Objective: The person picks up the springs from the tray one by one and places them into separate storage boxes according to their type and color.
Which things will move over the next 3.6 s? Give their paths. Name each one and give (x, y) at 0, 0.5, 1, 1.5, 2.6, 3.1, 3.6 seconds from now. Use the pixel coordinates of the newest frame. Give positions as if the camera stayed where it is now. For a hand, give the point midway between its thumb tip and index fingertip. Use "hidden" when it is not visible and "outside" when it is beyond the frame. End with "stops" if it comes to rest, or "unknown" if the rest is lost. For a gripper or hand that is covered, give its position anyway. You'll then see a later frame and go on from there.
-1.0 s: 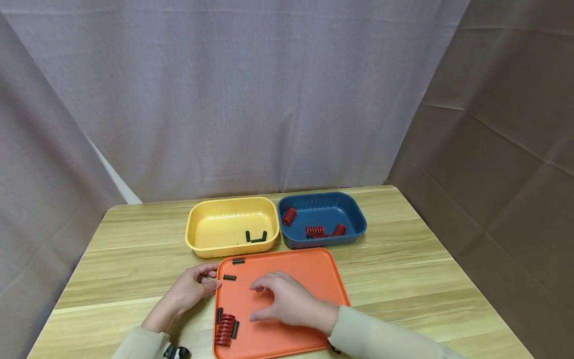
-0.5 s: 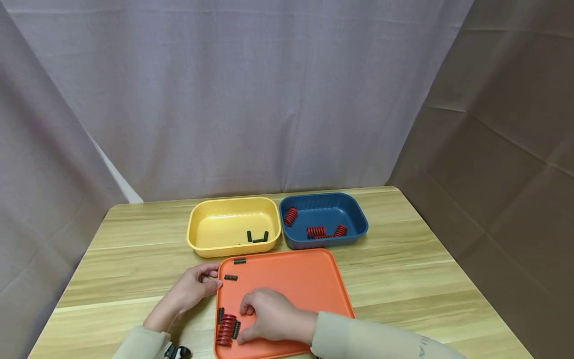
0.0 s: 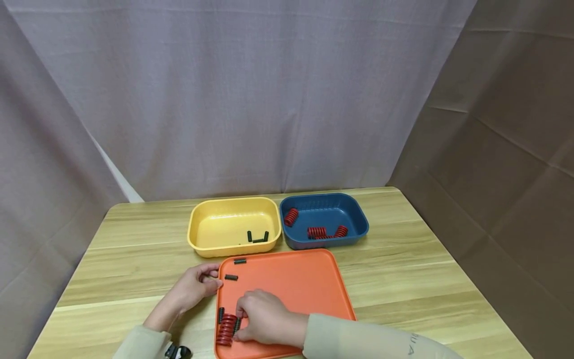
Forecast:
small dark green spring: (238, 325) (245, 321) (256, 306) (264, 280) (262, 241) (260, 227) (260, 226)
right hand: (248, 328) (256, 324) (268, 308) (274, 282) (271, 243) (269, 229) (269, 227)

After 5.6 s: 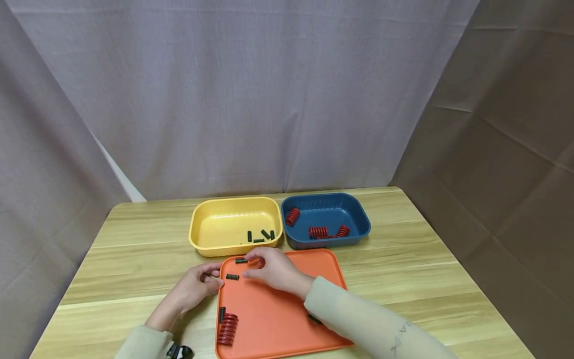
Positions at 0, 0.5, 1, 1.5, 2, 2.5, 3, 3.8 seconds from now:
small dark green spring: (241, 261) (241, 261) (242, 270) (251, 275) (252, 274) (251, 276) (251, 254) (260, 227)
right hand: (254, 265) (250, 264) (253, 271) (266, 276) (266, 276) (264, 278) (263, 256) (271, 228)

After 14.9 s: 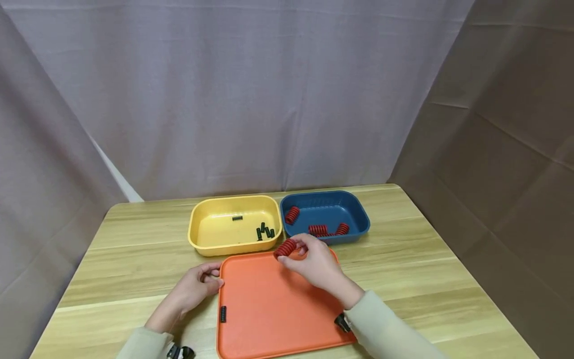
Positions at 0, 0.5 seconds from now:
large red spring: (285, 249) (310, 228)
right hand: (292, 251) (319, 228)

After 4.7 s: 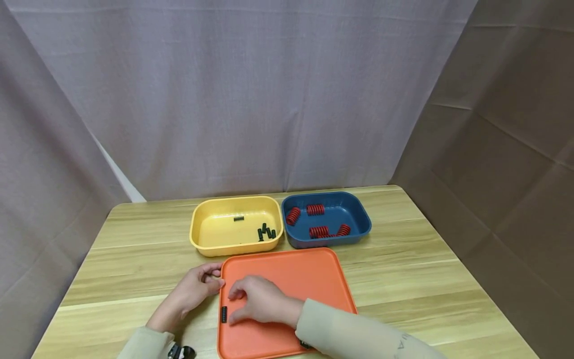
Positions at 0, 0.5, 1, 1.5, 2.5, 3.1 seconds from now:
small dark green spring: (223, 314) (223, 314) (226, 313) (248, 284) (257, 230) (251, 223)
right hand: (239, 309) (236, 314) (238, 315) (259, 286) (268, 231) (262, 225)

